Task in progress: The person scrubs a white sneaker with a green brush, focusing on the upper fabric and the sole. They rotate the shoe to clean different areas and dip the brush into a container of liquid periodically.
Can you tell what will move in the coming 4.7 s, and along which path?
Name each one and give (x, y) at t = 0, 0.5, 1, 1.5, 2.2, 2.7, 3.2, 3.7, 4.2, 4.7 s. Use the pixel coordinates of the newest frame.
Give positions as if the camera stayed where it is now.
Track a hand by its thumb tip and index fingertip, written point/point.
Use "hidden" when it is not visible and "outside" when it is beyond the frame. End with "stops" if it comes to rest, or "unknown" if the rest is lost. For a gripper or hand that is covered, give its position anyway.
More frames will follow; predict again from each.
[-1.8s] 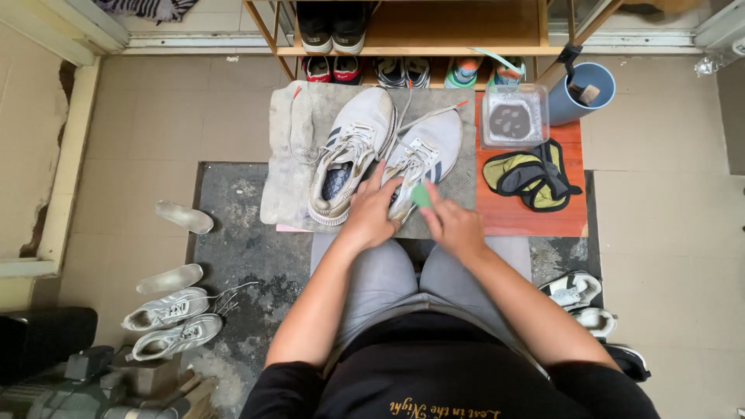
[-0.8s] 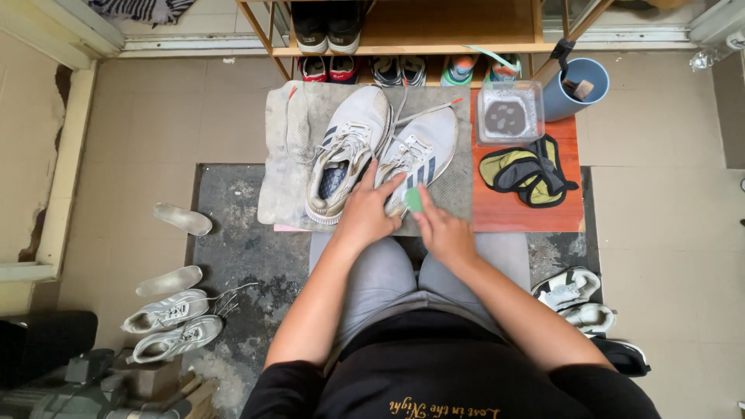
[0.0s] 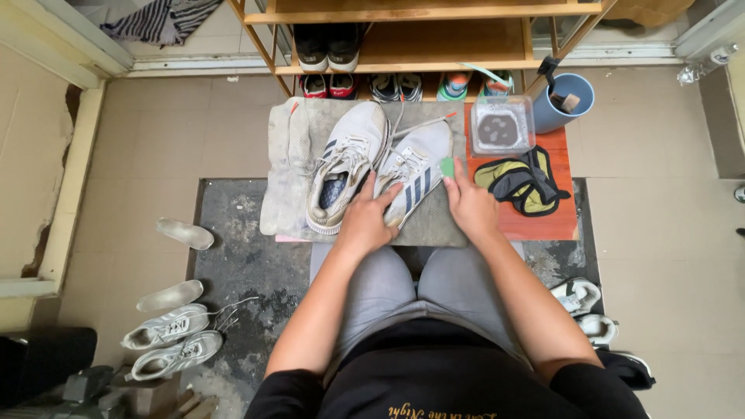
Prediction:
green scrub brush: (448, 170) (417, 195) (415, 201) (428, 176) (408, 192) (434, 161) (433, 162) (445, 133) (416, 151) (426, 138)
right hand: (447, 181)/(451, 160) (420, 207)/(419, 180) (419, 212)/(414, 188) (433, 186)/(429, 165) (413, 204)/(407, 180) (436, 172)/(438, 153) (436, 175)/(436, 150) (447, 145)/(455, 125) (420, 162)/(416, 143) (431, 148)/(425, 132)

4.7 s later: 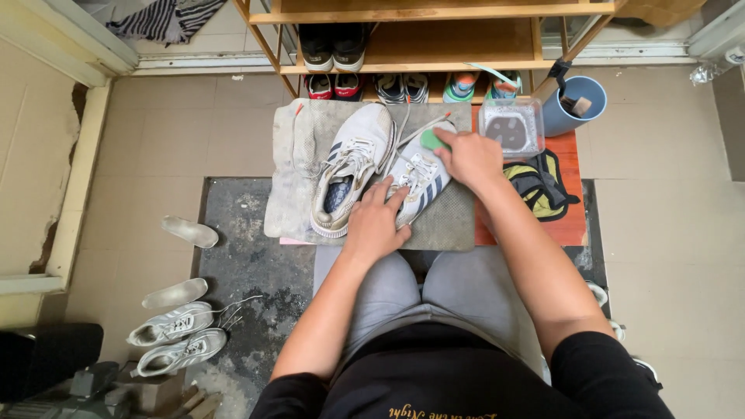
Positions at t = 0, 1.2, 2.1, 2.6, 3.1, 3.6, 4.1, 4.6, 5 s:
green scrub brush: (433, 141) (435, 153) (435, 155) (439, 137) (444, 137) (435, 154) (428, 138) (427, 144) (446, 120)
right hand: (438, 151)/(432, 135) (435, 160)/(430, 145) (436, 161)/(431, 146) (443, 148)/(437, 128) (448, 147)/(443, 129) (437, 161)/(431, 146) (428, 150)/(424, 134) (431, 154)/(427, 138) (446, 130)/(453, 109)

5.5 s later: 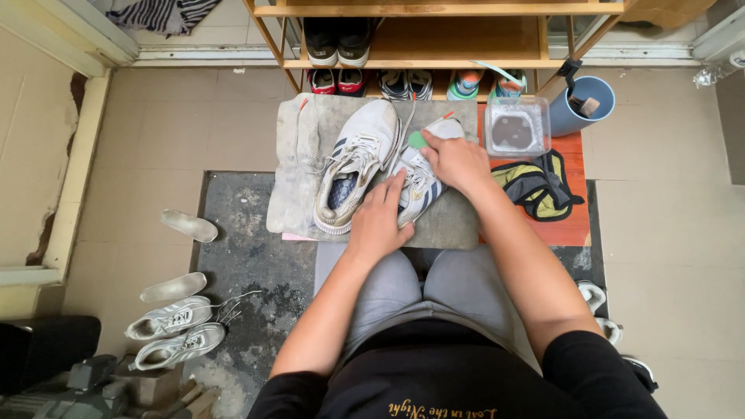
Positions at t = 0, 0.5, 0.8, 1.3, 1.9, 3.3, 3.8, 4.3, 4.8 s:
green scrub brush: (419, 141) (421, 150) (419, 152) (404, 174) (408, 170) (406, 182) (396, 198) (413, 169) (403, 189)
left hand: (410, 227)/(403, 172) (414, 220)/(403, 195) (416, 218)/(404, 196) (416, 217)/(402, 195) (416, 216)/(391, 183) (411, 222)/(373, 192) stops
right hand: (426, 150)/(423, 135) (430, 155)/(422, 141) (426, 157)/(422, 144) (408, 175)/(401, 164) (408, 176)/(402, 160) (395, 193)/(404, 177) (382, 217)/(390, 198) (399, 186)/(411, 159) (381, 212)/(401, 183)

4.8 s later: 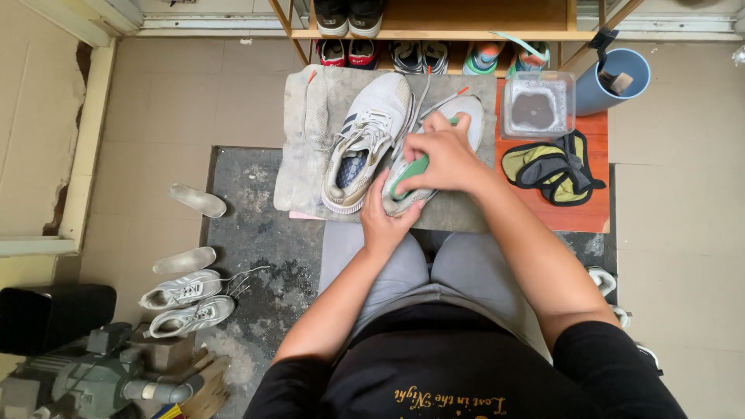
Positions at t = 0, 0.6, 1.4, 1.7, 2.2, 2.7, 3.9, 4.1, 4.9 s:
green scrub brush: (416, 169) (412, 170) (423, 146) (423, 146) (483, 101) (541, 115) (542, 112) (545, 108) (407, 204)
left hand: (422, 203)/(386, 171) (422, 203)/(386, 170) (422, 203)/(385, 170) (422, 203)/(385, 170) (400, 203)/(376, 173) (389, 208)/(388, 196) (392, 209)/(389, 193) (392, 209)/(389, 193) (395, 213)/(384, 183)
right hand: (392, 192)/(414, 162) (389, 191)/(409, 163) (403, 163)/(428, 138) (405, 160)/(430, 135) (496, 100)/(495, 98) (542, 119)/(553, 124) (552, 111)/(550, 102) (556, 109)/(555, 96) (406, 213)/(397, 191)

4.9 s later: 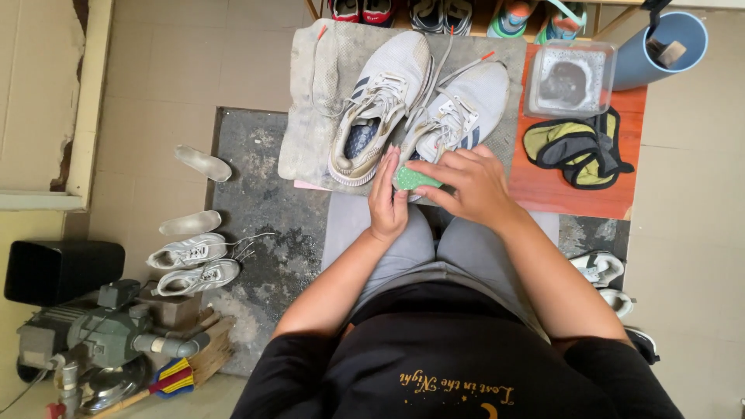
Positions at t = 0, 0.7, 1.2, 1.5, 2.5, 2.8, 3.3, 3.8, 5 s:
green scrub brush: (419, 179) (412, 168) (411, 162) (406, 159) (418, 178) (419, 178) (418, 177) (406, 165) (411, 179)
left hand: (405, 189)/(395, 155) (408, 188)/(402, 159) (410, 188)/(405, 165) (406, 187)/(402, 169) (406, 187)/(403, 164) (408, 187)/(402, 163) (412, 190)/(402, 165) (411, 189)/(402, 165) (404, 188)/(397, 157)
right hand: (417, 189)/(409, 165) (411, 179)/(399, 161) (409, 173)/(399, 151) (405, 170)/(396, 148) (419, 186)/(408, 170) (421, 187)/(413, 169) (419, 186)/(410, 170) (412, 174)/(399, 153) (417, 191)/(409, 169)

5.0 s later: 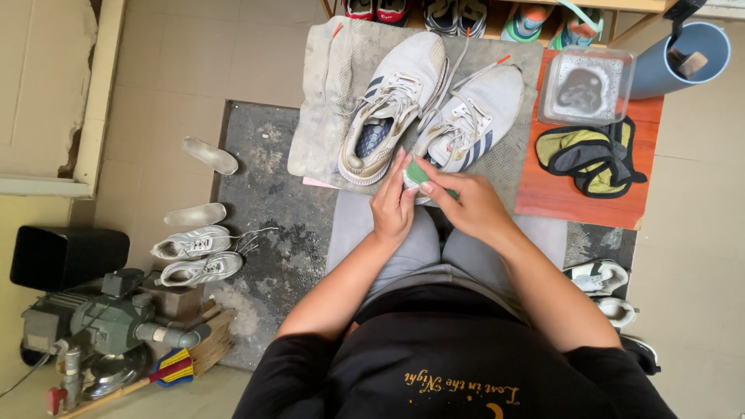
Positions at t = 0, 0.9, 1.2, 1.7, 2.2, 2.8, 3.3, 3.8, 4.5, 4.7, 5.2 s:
right hand: (428, 191)/(420, 168) (425, 181)/(421, 161) (431, 179)/(425, 157) (433, 183)/(427, 160) (427, 178)/(418, 153) (431, 189)/(417, 167) (428, 180)/(411, 158) (434, 175)/(417, 159) (429, 186)/(413, 166) (431, 181)/(416, 160) (441, 182)/(424, 164)

